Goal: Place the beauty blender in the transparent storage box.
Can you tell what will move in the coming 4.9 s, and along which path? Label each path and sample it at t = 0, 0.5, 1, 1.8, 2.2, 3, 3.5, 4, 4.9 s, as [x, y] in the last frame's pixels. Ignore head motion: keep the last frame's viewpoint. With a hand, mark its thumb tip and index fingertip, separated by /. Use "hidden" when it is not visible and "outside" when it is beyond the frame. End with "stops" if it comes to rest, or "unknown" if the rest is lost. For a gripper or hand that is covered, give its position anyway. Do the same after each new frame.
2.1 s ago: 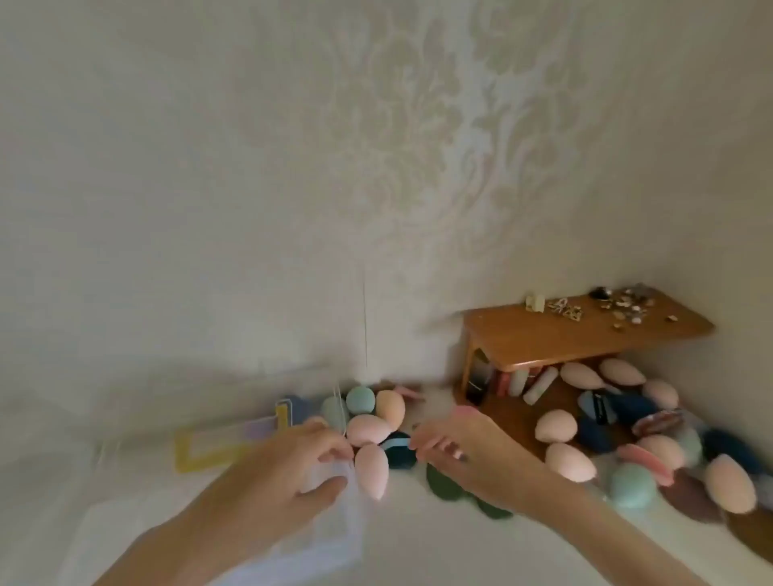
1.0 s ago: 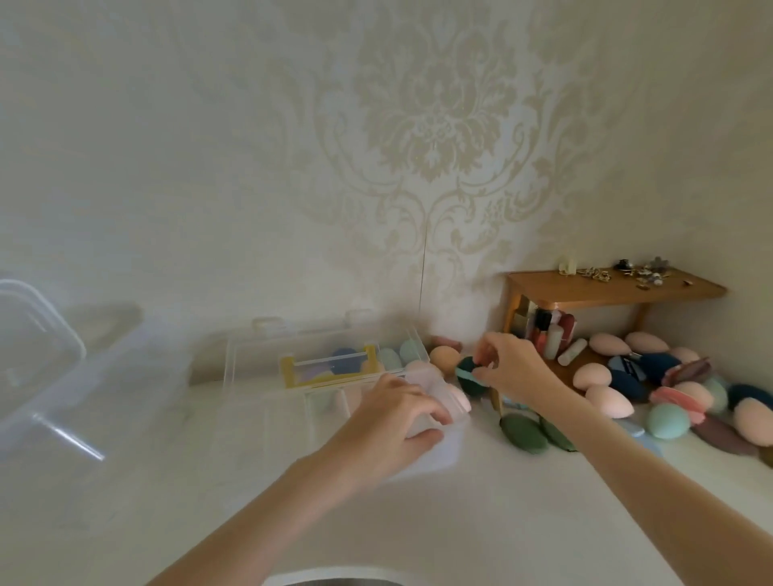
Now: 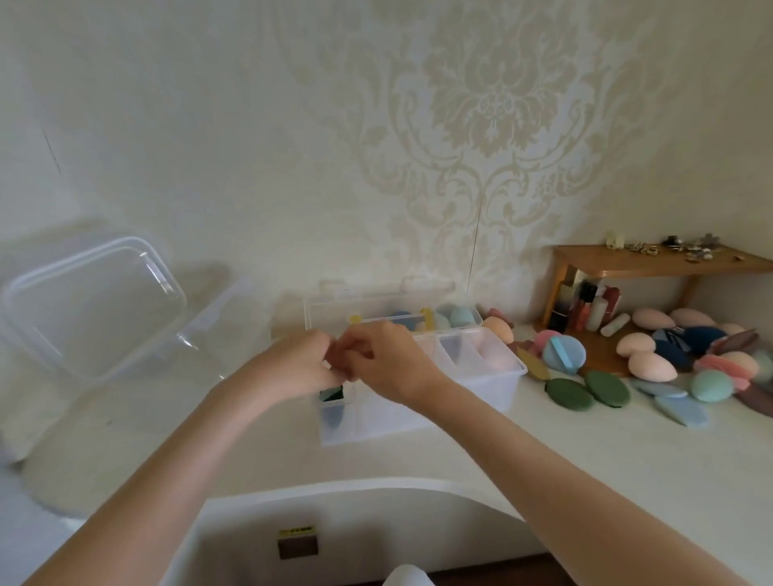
olive green teardrop puff: [569, 394] [569, 394] [523, 340] [331, 388] stops
mustard puff with teal strap: [531, 362] [531, 362] [531, 362] [531, 362] [531, 362] [356, 351] [343, 391] stops
left hand: [344, 377]/[349, 381] [326, 375]/[334, 386] [312, 358]/[327, 367] [324, 365]/[328, 357] [332, 382]/[329, 373] [333, 373]/[328, 375] [333, 380]/[333, 371] [398, 348]/[401, 339] [379, 340]/[385, 345]
right hand: [350, 352]/[332, 356] [551, 345]/[545, 351] [525, 327]/[521, 324] [349, 363]/[329, 369] [507, 302]/[497, 312] [363, 334]/[367, 330] [344, 355]/[340, 357] [503, 298]/[494, 307] [511, 279]/[501, 279]

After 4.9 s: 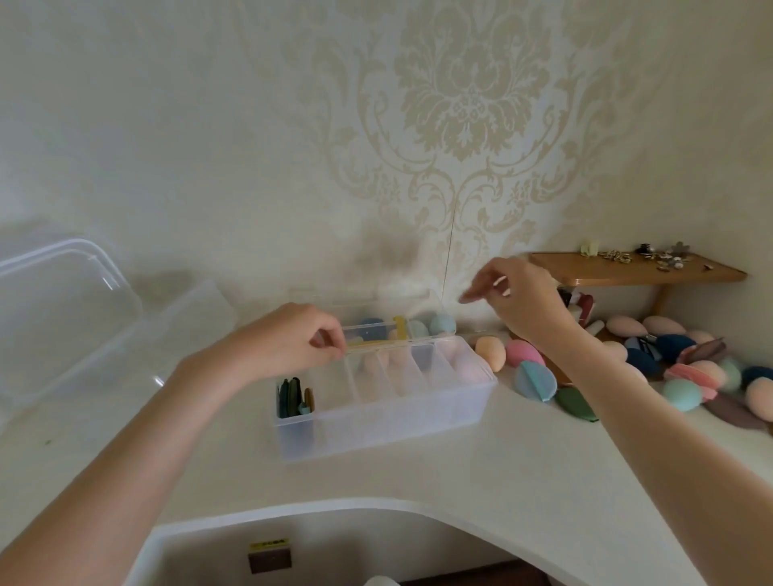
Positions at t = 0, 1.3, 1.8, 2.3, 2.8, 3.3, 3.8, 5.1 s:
light blue round puff with strap: [535, 381] [535, 381] [535, 381] [535, 388] [524, 385] [329, 380] [323, 401] hidden
left hand: [344, 351]/[351, 356] [318, 389]/[306, 376] [332, 359]/[337, 363] [345, 390]/[344, 390] [306, 368]/[334, 395] [304, 379]/[326, 387] [315, 382]/[326, 391] [335, 386]/[325, 395]
right hand: [482, 287]/[472, 287] [334, 356]/[334, 352] [348, 356]/[332, 359] [532, 377]/[528, 376] [513, 380]/[509, 365] [342, 347]/[344, 341] [334, 355]/[340, 373] [519, 339]/[513, 343]

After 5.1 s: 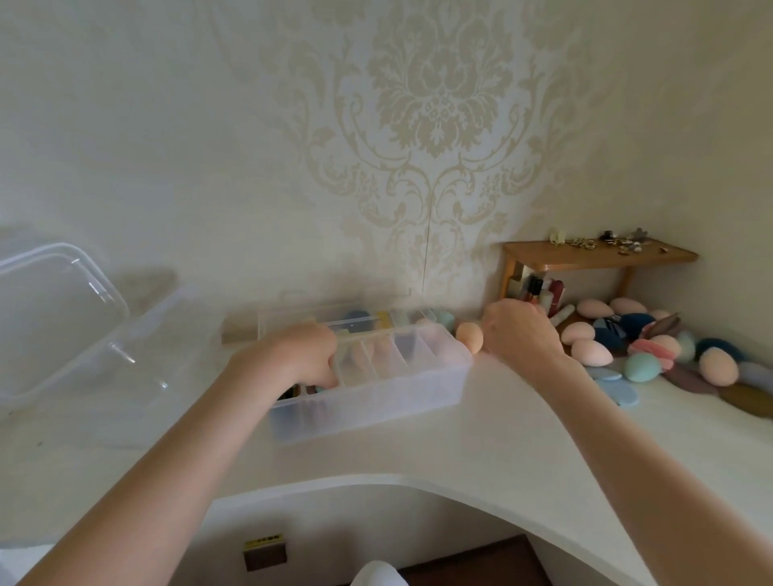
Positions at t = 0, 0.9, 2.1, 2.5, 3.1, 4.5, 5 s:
olive green teardrop puff: hidden [336, 342] [328, 380] stops
dusty pink round puff: hidden hidden hidden [461, 306] [370, 323] hidden hidden
light blue teardrop puff: [604, 373] [604, 373] [604, 373] [604, 373] [604, 373] [550, 337] [369, 341]
left hand: [325, 374]/[316, 384] [322, 383]/[327, 373] [371, 351]/[379, 339] [370, 356]/[378, 343] [338, 355]/[344, 347] [451, 360]/[460, 352] [340, 359]/[353, 364]
right hand: [496, 322]/[491, 327] [339, 324]/[342, 316] [459, 318]/[468, 320] [455, 322]/[460, 312] [371, 313]/[366, 301] [555, 313]/[557, 320] [373, 320]/[377, 325]

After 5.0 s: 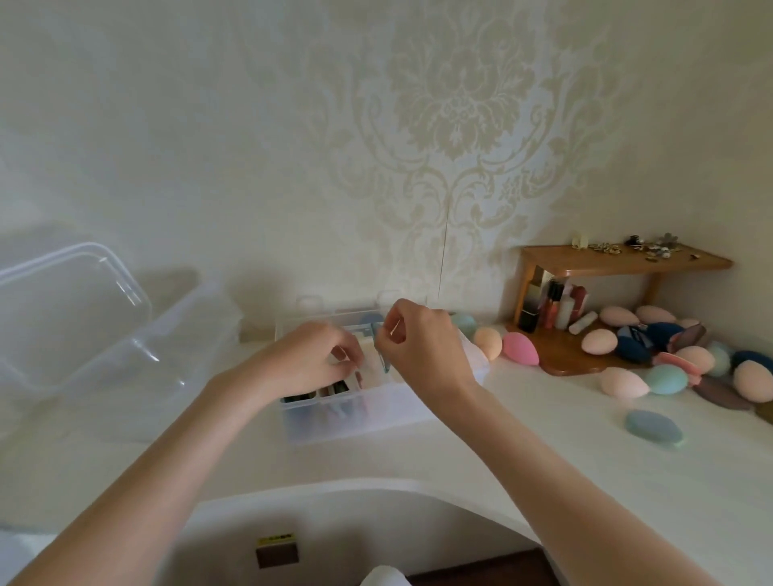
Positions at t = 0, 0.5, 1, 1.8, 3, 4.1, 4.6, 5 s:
transparent compartment storage box: [382, 387] [382, 387] [382, 387] [382, 387] [371, 379] [490, 381] [513, 387] [545, 383]
light blue teardrop puff: [380, 344] [365, 379] hidden hidden hidden [538, 374] stops
light blue teardrop puff: [653, 426] [653, 426] [647, 432] [386, 357] hidden [543, 374] stops
coral pink round puff: [676, 362] [676, 362] [676, 362] [676, 362] hidden [619, 339] [529, 359] [541, 366]
left hand: [351, 361]/[365, 367] [365, 352]/[371, 353] [448, 363]/[446, 371] [360, 369]/[378, 386] [501, 364]/[501, 360] [637, 397]/[636, 406] [494, 358]/[498, 365] [533, 368]/[544, 371]
right hand: [385, 322]/[389, 328] [375, 349]/[379, 359] [624, 400]/[619, 387] [385, 337]/[383, 329] [668, 356]/[677, 347] [655, 330]/[625, 322] [532, 339]/[521, 343] [557, 348]/[548, 339]

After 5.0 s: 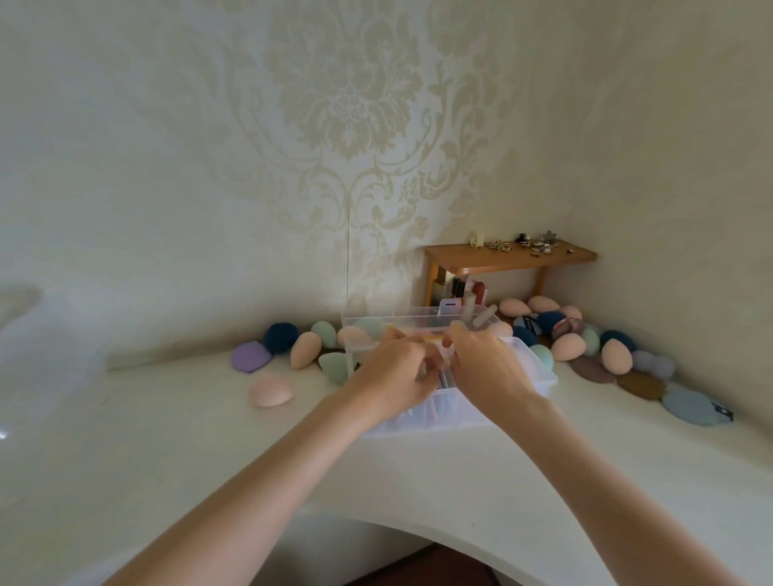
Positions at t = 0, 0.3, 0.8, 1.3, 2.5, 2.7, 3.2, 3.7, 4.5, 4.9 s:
coral pink round puff: [441, 364] [450, 368] [464, 375] [464, 375] [464, 375] [464, 375] [464, 375] hidden hidden hidden
purple puff: [251, 355] [251, 355] [249, 355] [247, 356] [363, 287] [471, 325] [490, 342] [472, 377] [461, 380] [461, 380]
sage green beauty blender: [335, 367] [335, 367] [335, 367] [335, 367] [335, 367] [335, 367] [335, 367] [335, 367] [304, 388] [285, 360]
left hand: [434, 367]/[445, 368] [356, 326]/[368, 323] [258, 341]/[281, 327] [240, 347]/[256, 338] [354, 294]/[350, 287] [450, 346]/[463, 349] [479, 406]/[480, 363] [475, 399]/[470, 375] [311, 411]/[318, 375] [287, 368]/[295, 340]
right hand: [455, 345]/[448, 336] [452, 317]/[445, 327] [306, 340]/[286, 331] [317, 305]/[312, 310] [381, 286]/[377, 274] [471, 316]/[473, 308] [485, 327]/[489, 320] [464, 351]/[465, 353] [320, 355]/[321, 345] [313, 347]/[310, 346]

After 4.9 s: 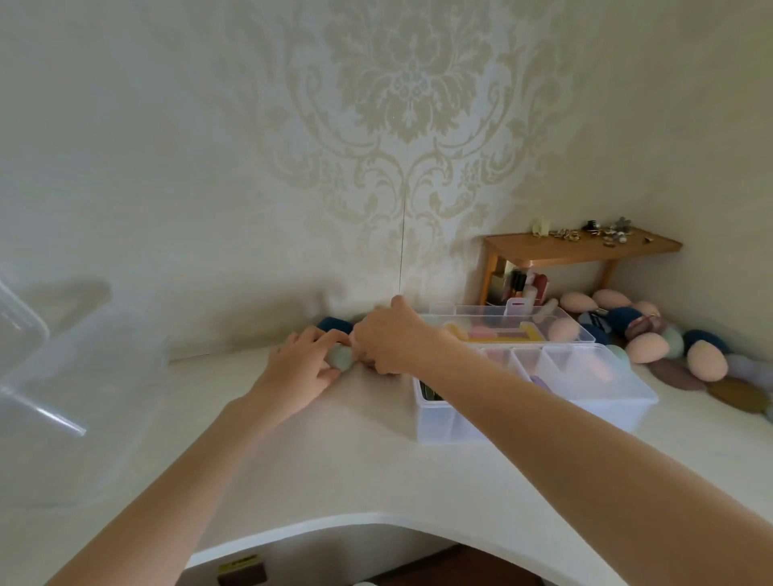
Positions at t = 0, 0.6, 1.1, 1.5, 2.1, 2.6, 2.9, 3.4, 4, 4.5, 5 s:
brown puff with pink strap: [377, 362] [511, 302] [560, 375] [545, 390] [527, 391] [527, 391] [527, 391] [527, 391] hidden hidden hidden
brown puff with pink strap: [644, 326] [644, 326] [644, 326] [644, 326] [626, 311] [607, 296] [550, 368] [557, 387] stops
peach beauty blender: [647, 348] [647, 348] [647, 348] [647, 348] [647, 348] [647, 348] [657, 375] [680, 443] [704, 358] [674, 324] [674, 324]
coral pink puff with label: hidden hidden hidden hidden hidden hidden [682, 334] [682, 334] hidden hidden [666, 323]
left hand: [341, 365]/[348, 335] [441, 326]/[446, 309] [540, 375]/[550, 381] [545, 376]/[548, 395] [542, 342]/[551, 346] [555, 360]/[548, 366] [549, 362]/[538, 346] [563, 373]/[572, 376] [563, 365]/[556, 369] [558, 363]/[551, 369] [554, 355]/[556, 368]
right hand: [368, 344]/[365, 342] [511, 271]/[529, 298] [553, 346]/[595, 367] [536, 361]/[567, 371] [634, 320]/[629, 316] [623, 274]/[614, 273] [544, 355]/[546, 349] [599, 402]/[593, 375] [639, 357]/[641, 344] [627, 318]/[612, 281] [667, 321]/[654, 325]

